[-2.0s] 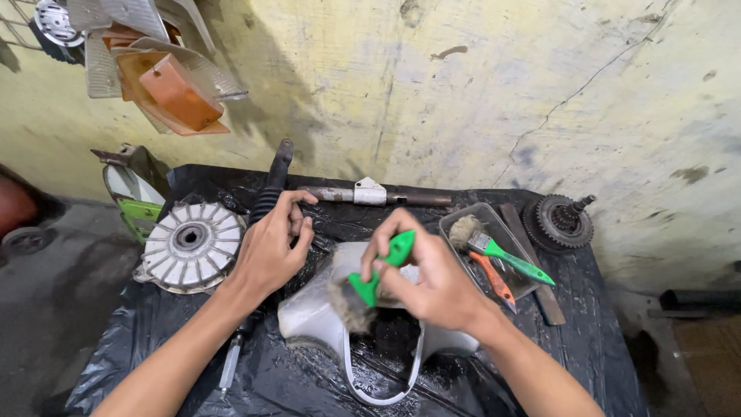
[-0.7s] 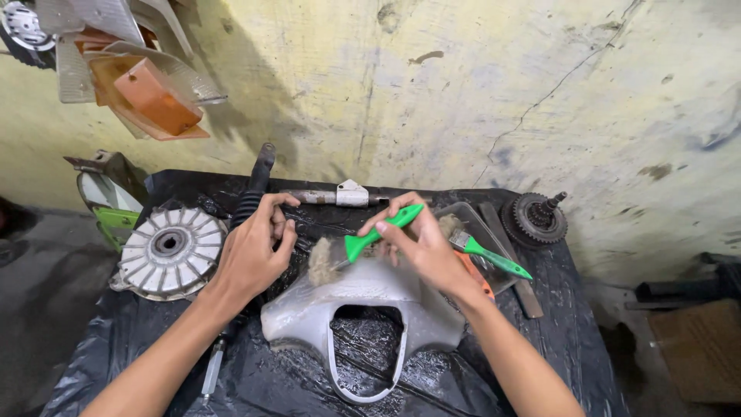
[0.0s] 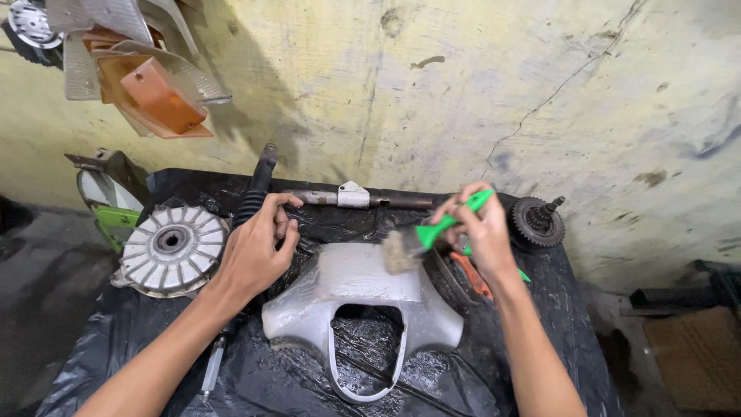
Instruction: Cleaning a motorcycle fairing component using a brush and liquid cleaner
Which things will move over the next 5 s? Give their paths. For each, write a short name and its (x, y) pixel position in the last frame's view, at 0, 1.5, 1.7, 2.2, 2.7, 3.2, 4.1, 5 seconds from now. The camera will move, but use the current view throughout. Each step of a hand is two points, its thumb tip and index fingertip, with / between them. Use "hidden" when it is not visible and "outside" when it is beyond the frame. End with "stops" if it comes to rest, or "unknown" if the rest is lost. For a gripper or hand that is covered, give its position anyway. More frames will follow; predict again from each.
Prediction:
green-handled paintbrush: (431, 234) (435, 241) (380, 252) (402, 265) (468, 277) (461, 239) (434, 258) (441, 256)
right hand: (450, 205)/(461, 197) (453, 207)/(465, 201) (403, 231)/(414, 222) (419, 230)/(427, 224) (461, 238)/(466, 226) (480, 207)/(487, 200) (425, 247)/(428, 233) (458, 221)/(457, 211)

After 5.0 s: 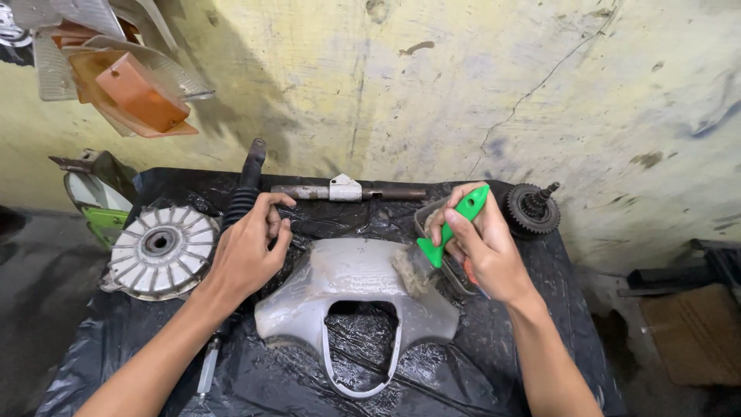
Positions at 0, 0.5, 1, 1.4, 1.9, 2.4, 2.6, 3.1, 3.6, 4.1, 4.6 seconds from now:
green-handled paintbrush: (434, 249) (423, 261) (416, 255) (340, 289) (357, 232) (347, 249) (412, 244) (427, 233) (407, 233) (410, 247) (404, 257)
right hand: (451, 213)/(449, 203) (444, 229)/(454, 220) (428, 218)/(437, 210) (355, 266)/(364, 249) (371, 247)/(383, 249) (373, 252)/(386, 250) (443, 225)/(454, 222) (460, 220)/(471, 214) (440, 219)/(447, 216) (441, 225)/(449, 220) (434, 230)/(441, 224)

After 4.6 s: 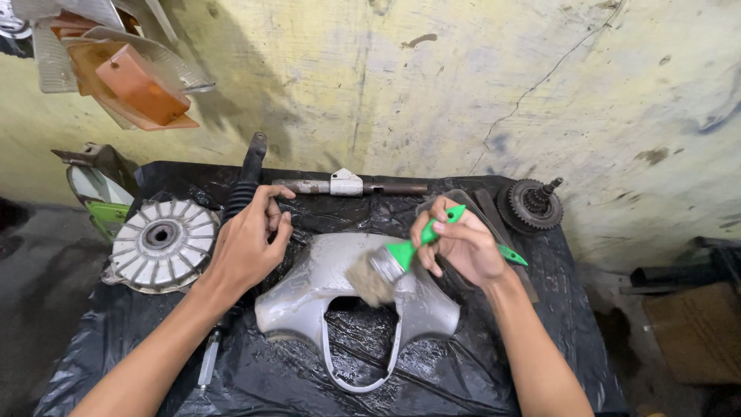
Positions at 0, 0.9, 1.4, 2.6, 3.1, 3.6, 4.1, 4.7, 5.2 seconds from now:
green-handled paintbrush: (404, 251) (440, 233) (444, 230) (447, 230) (446, 226) (422, 226) (444, 266) (458, 236) (452, 230)
right hand: (434, 224)/(441, 219) (468, 205)/(472, 198) (473, 203)/(477, 196) (477, 201)/(486, 198) (475, 200)/(482, 195) (454, 205)/(459, 199) (462, 228)/(467, 219) (481, 203)/(488, 195) (478, 199)/(483, 193)

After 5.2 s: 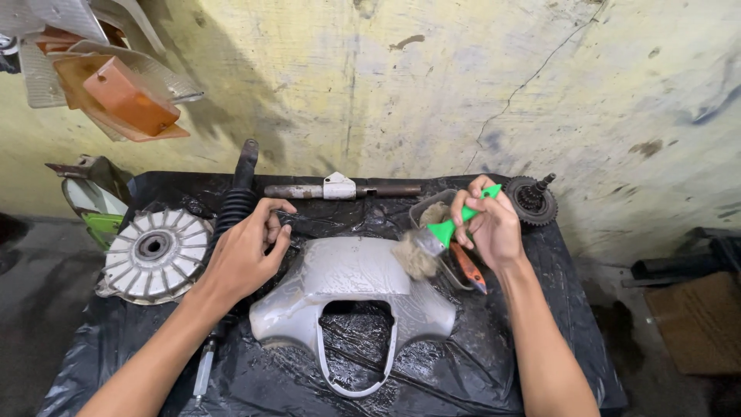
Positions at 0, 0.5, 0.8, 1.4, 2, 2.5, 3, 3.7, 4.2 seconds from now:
green-handled paintbrush: (445, 231) (453, 273) (450, 245) (460, 278) (433, 235) (399, 229) (410, 243) (383, 234) (380, 251)
right hand: (469, 199)/(474, 192) (451, 233)/(452, 222) (466, 207)/(470, 198) (449, 238)/(451, 226) (456, 199)/(459, 193) (432, 206)/(430, 205) (443, 208)/(438, 208) (423, 217)/(409, 211) (412, 227)/(406, 230)

